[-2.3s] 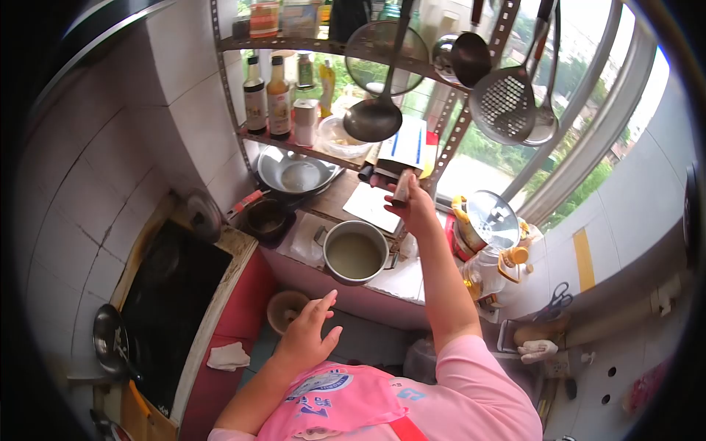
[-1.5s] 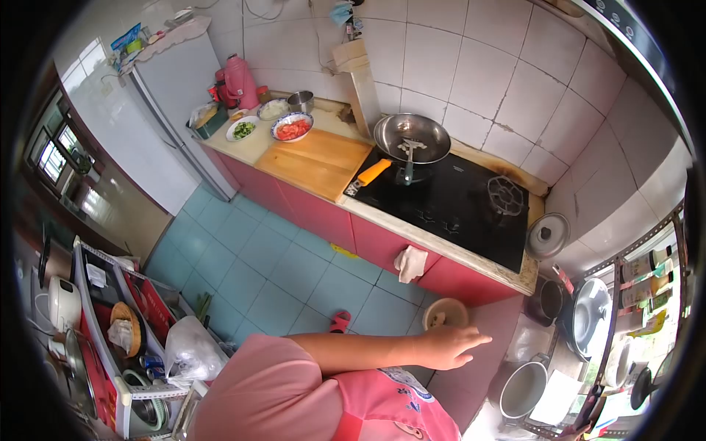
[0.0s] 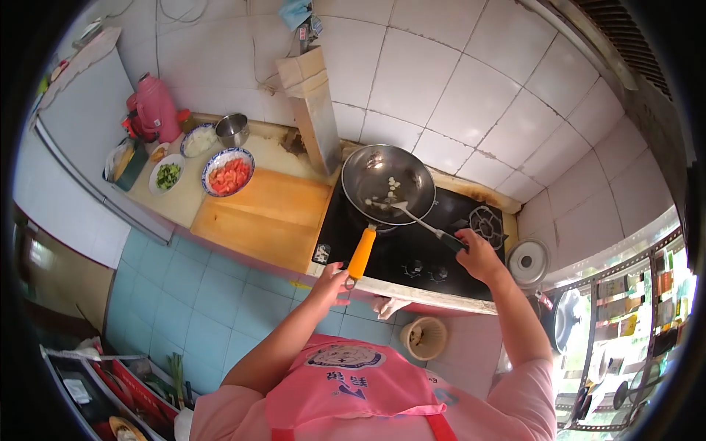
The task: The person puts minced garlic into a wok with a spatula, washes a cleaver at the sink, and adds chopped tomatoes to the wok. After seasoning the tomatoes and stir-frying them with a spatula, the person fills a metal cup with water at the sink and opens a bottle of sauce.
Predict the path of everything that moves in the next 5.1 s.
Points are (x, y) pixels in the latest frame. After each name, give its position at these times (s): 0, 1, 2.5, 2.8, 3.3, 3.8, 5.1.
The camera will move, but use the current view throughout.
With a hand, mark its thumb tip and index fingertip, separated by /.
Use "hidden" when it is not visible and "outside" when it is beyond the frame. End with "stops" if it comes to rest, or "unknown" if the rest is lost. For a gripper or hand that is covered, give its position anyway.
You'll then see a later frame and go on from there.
metal spatula with dark handle: (428, 226) (412, 220) (392, 220) (401, 195) (416, 211) (426, 220) (443, 226)
large blue-and-white patterned bowl: (228, 173) (228, 173) (227, 178) (232, 191) (270, 178) (324, 159) (348, 130)
chopped tomatoes: (229, 176) (229, 176) (227, 180) (233, 192) (269, 179) (322, 161) (385, 193)
chopped garlic pieces: (386, 193) (364, 187) (356, 173) (367, 169) (375, 175) (388, 179) hidden
left hand: (346, 272)/(343, 266) (313, 234)/(318, 238) (222, 199)/(226, 196) (220, 216)/(224, 209) (251, 206)/(257, 195) (305, 177)/(313, 168) (328, 145)/(333, 132)
right hand: (462, 252)/(460, 235) (444, 248)/(443, 233) (410, 250)/(418, 233) (416, 226)/(423, 212) (436, 241)/(441, 226) (443, 255)/(446, 248) (466, 259)/(472, 245)

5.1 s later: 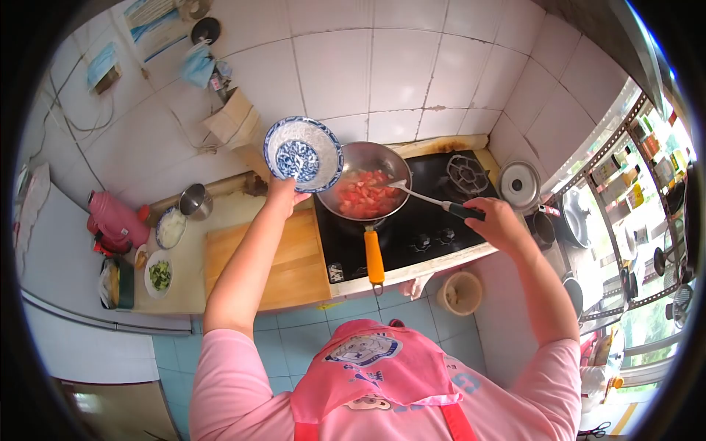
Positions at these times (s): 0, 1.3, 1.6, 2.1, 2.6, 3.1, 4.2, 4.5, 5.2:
metal spatula with dark handle: (435, 201) (378, 201) (385, 203) (371, 179) (398, 202) (403, 194) (414, 203) (406, 209) (391, 205)
large blue-and-white patterned bowl: (303, 154) (215, 275) (217, 269) (230, 267) (253, 264) (287, 165) (327, 144) (261, 210) (210, 249)
chopped tomatoes: (366, 194) (340, 202) (343, 197) (348, 186) (345, 193) (353, 186) (359, 189) (359, 189) (352, 186)
left hand: (293, 178)/(291, 163) (224, 297)/(228, 292) (225, 292)/(229, 287) (236, 292)/(240, 286) (257, 290)/(261, 282) (271, 198)/(257, 174) (315, 177)/(307, 159) (268, 240)/(275, 231) (216, 268)/(222, 265)
right hand: (470, 222)/(469, 206) (418, 207)/(413, 189) (421, 202)/(421, 190) (392, 187)/(397, 179) (436, 199)/(432, 184) (442, 211)/(443, 197) (453, 223)/(448, 205) (450, 231)/(446, 215) (427, 215)/(426, 200)

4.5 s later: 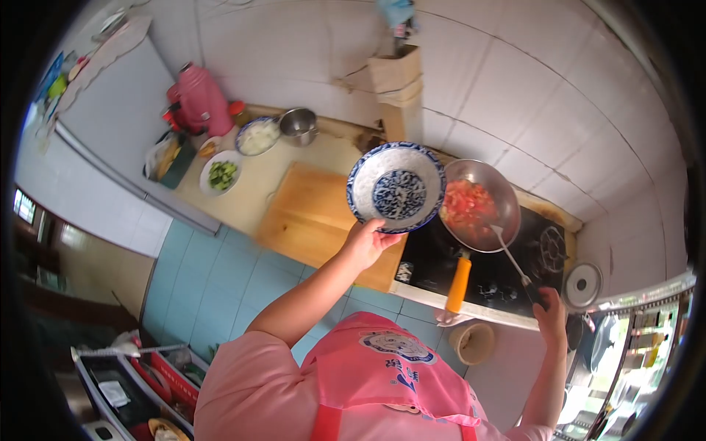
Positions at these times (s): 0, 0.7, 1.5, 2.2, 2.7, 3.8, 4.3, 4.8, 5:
metal spatula with dark handle: (515, 263) (515, 258) (500, 222) (537, 259) (544, 238) (552, 275) (546, 229) (536, 240) (549, 224)
large blue-and-white patterned bowl: (396, 187) (296, 182) stops
left hand: (382, 218)/(391, 213) (291, 202)/(297, 202) (430, 286)/(437, 297) (471, 291)/(465, 291) stops
right hand: (538, 306)/(542, 291) (539, 287)/(544, 274) (523, 248)/(523, 244) (562, 279)/(564, 266) (563, 257)/(563, 258) (575, 296)/(578, 281) (558, 249)/(563, 240) (557, 259)/(560, 245) (564, 243)/(568, 235)

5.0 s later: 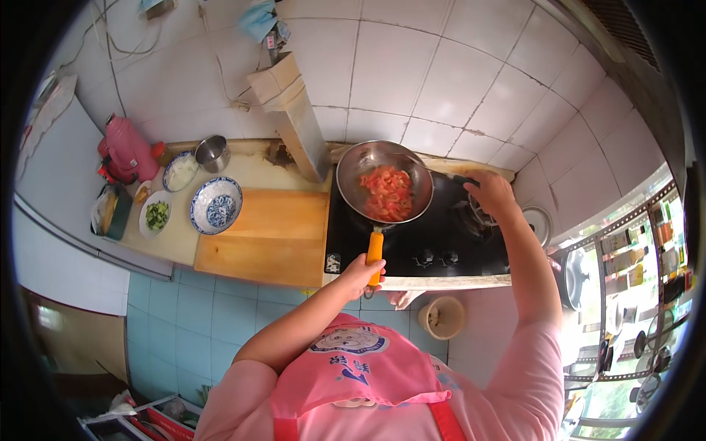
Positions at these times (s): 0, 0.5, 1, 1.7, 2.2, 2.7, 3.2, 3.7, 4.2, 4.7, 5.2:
metal spatula with dark handle: (447, 173) (416, 195) (431, 205) (443, 180) (424, 197) (438, 193) (448, 188) (423, 198) (448, 223) (428, 191) (430, 213)
chopped tomatoes: (387, 192) (374, 186) (378, 197) (377, 180) (381, 194) (380, 186) (376, 183) (368, 192) (379, 196) (376, 186) (377, 189)
right hand: (469, 187)/(472, 178) (450, 205)/(449, 215) (475, 218)/(476, 204) (467, 193)/(471, 184) (467, 206)/(463, 191) (476, 202)/(476, 189) (481, 190)/(484, 195) (453, 211)/(458, 204) (489, 233)/(487, 216) (464, 213)/(464, 198) (467, 240)/(466, 224)

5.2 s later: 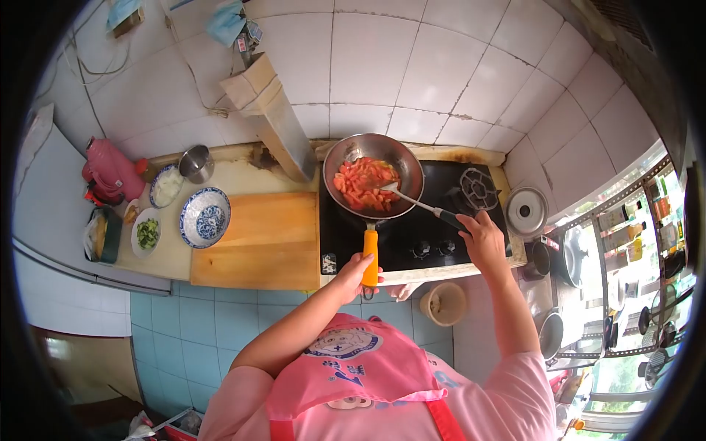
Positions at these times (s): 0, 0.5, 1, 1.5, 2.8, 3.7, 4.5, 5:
metal spatula with dark handle: (422, 205) (401, 196) (385, 208) stops
white salt shaker with orange button: hidden hidden hidden hidden (621, 261) (562, 286) (456, 241) (457, 222)
left hand: (372, 254)/(373, 257) (338, 264)/(343, 265) (307, 276)/(316, 276) (306, 284)/(318, 285) (545, 282)/(542, 277) (540, 281)/(543, 277) (431, 259)/(440, 237) (431, 238)/(436, 217)
right hand: (463, 233)/(462, 217) (431, 245)/(429, 224) (404, 267)/(407, 243) (405, 332)/(408, 318) (621, 258)/(631, 257) (569, 306)/(577, 264) (467, 269)/(456, 210) (491, 234)/(465, 191)

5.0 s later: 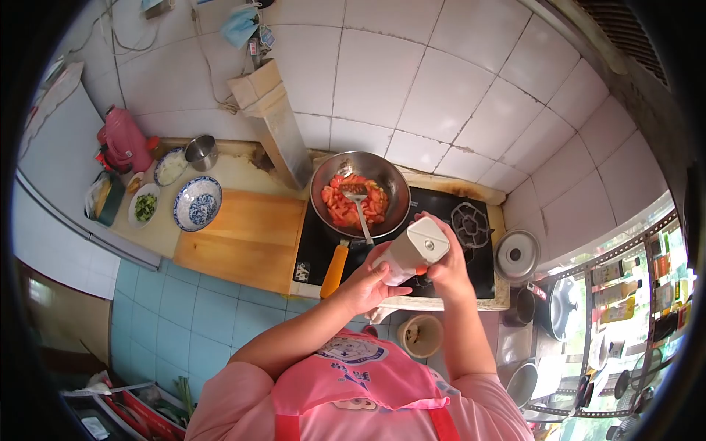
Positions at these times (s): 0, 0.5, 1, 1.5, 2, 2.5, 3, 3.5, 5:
metal spatula with dark handle: (364, 225) (364, 225) (364, 225) (374, 229) (412, 223) (413, 226) (412, 223) (414, 223) hidden
white salt shaker with orange button: (410, 251) (386, 257) (311, 195) (314, 173) (342, 163) (325, 162) (352, 154) (336, 148) (402, 251)
left hand: (381, 262)/(397, 243) (360, 260)/(367, 242) (284, 189)/(303, 201) (299, 156)/(299, 171) (341, 144)/(332, 155) (329, 142)/(319, 152) (353, 137)/(340, 147) (337, 129)/(321, 136) (381, 235)/(413, 250)
right hand: (435, 268)/(425, 221) (408, 235)/(415, 227) (411, 246)/(418, 224) (386, 269)/(384, 257) (431, 253)/(439, 243) (436, 255)/(443, 245) (435, 253)/(442, 242) (438, 254)/(445, 243) (427, 306)/(455, 263)

